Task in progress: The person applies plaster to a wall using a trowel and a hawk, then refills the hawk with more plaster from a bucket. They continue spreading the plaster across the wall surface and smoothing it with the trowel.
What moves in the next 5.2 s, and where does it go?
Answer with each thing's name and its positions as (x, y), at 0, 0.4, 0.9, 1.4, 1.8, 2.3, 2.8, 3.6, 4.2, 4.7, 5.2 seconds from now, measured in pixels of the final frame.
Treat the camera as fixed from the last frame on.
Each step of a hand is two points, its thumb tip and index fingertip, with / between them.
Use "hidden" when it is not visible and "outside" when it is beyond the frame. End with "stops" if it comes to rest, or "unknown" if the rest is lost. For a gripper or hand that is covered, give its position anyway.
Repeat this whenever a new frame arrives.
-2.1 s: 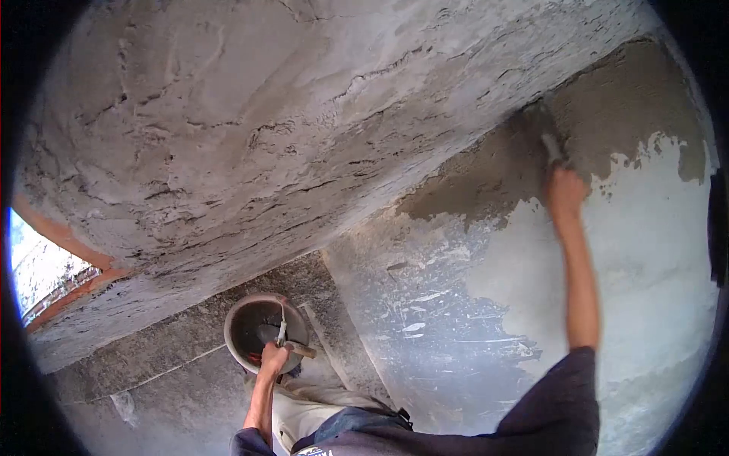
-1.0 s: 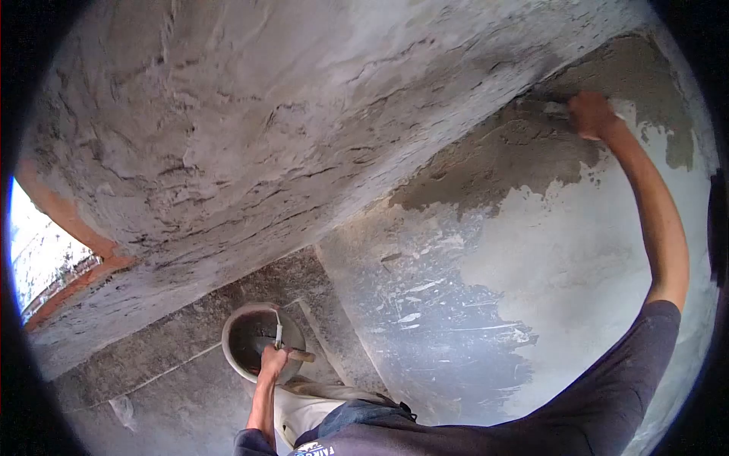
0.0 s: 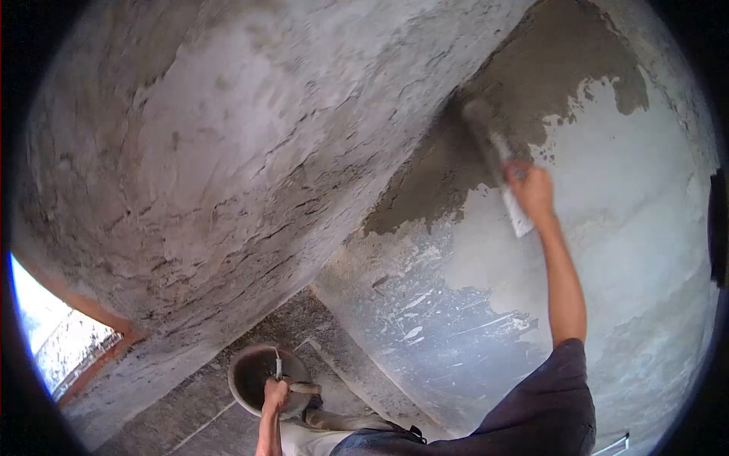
long flat plastering trowel: (501, 165) (425, 252) (501, 133) (434, 211) (543, 113) (399, 241) (417, 243) (557, 108) (467, 204) (482, 166) (607, 85)
round plaster bucket: (270, 382) (265, 384) (260, 375) (255, 379) (255, 377) (274, 348) (275, 372) (269, 357) (278, 373) (279, 366) (269, 358)
left hand: (286, 381)/(287, 388) (276, 391)/(277, 397) (276, 385)/(272, 387) (270, 389)/(268, 392) (274, 385)/(271, 391) (283, 365)/(282, 369) (290, 381)/(285, 384) (286, 369)/(278, 371) (293, 375)/(286, 378) (290, 374)/(287, 380) (284, 358)/(284, 361)
right hand: (507, 169)/(510, 167) (426, 248)/(430, 243) (508, 132)/(513, 131) (436, 224)/(439, 220) (547, 103)/(541, 111) (405, 253)/(410, 238) (419, 260)/(417, 256) (565, 110)/(569, 106) (475, 212)/(475, 208) (495, 192)/(496, 191) (614, 82)/(617, 81)

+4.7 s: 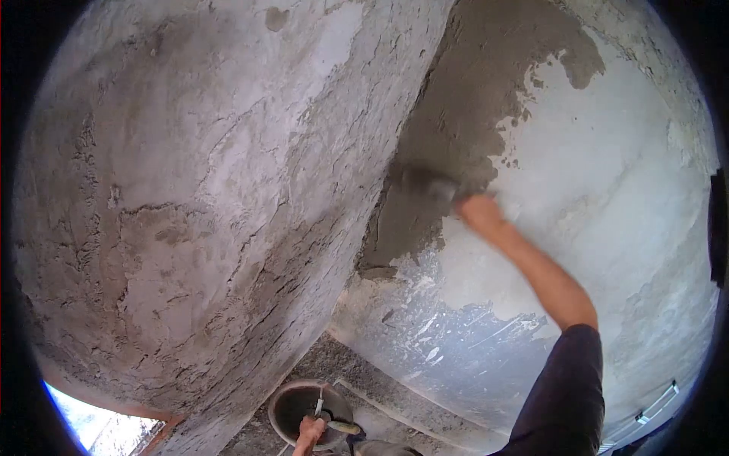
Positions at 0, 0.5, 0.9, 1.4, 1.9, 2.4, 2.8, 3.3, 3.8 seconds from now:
long flat plastering trowel: (447, 192) (552, 66) (472, 183) (511, 41) (459, 174) (549, 21) (456, 228) (467, 175) (475, 155)
round plaster bucket: (310, 415) (300, 409) (312, 400) (331, 384) (322, 390) (312, 391) (319, 394) (318, 402) (309, 409)
left hand: (322, 419)/(320, 425) (314, 406)/(314, 408) (323, 396)/(326, 401) (344, 380)/(344, 382) (339, 387)/(338, 393) (335, 392)/(330, 396) (324, 399)/(332, 399) (333, 404)/(328, 406) (325, 407)/(320, 410)
right hand: (466, 214)/(467, 212) (559, 60)/(562, 57) (481, 197)/(482, 194) (514, 34)/(518, 33) (462, 186)/(460, 185) (554, 15)/(554, 10) (457, 236)/(461, 230) (477, 189)/(478, 185) (489, 173)/(489, 170)

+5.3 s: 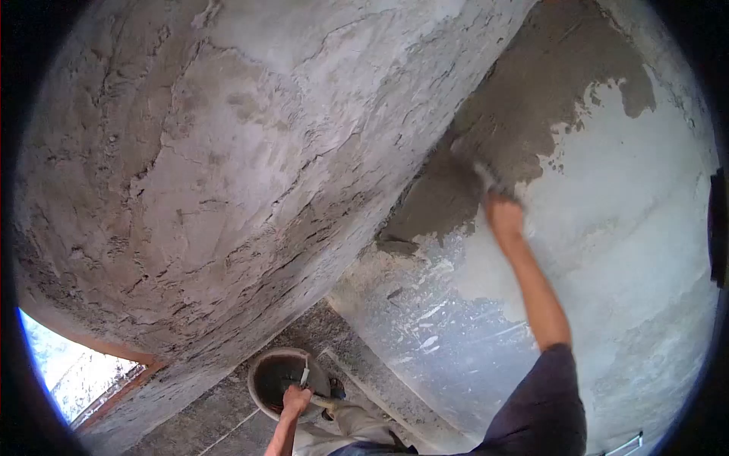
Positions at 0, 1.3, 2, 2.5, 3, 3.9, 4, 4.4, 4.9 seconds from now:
long flat plastering trowel: (487, 185) (494, 200) (497, 202) (484, 203) (428, 268) (458, 239) (437, 282) (475, 229) (477, 230)
right hand: (489, 200)/(493, 197) (500, 213)/(504, 208) (497, 223)/(500, 213) (486, 226)/(490, 220) (433, 278)/(433, 274) (460, 252)/(463, 247) (439, 288)/(439, 288) (471, 243)/(472, 239) (482, 249)/(486, 243)

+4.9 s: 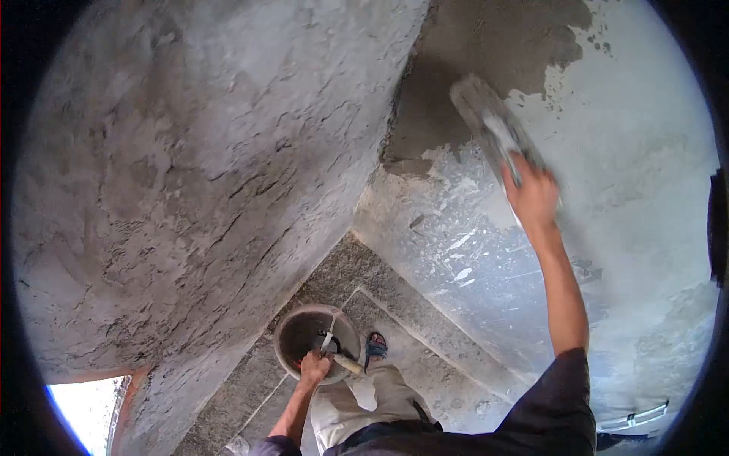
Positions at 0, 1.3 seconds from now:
long flat plastering trowel: (500, 137) (436, 311)
round plaster bucket: (317, 343) (367, 305)
left hand: (331, 355)/(324, 351) (362, 305)/(373, 315)
right hand: (510, 165)/(515, 156) (444, 305)/(429, 309)

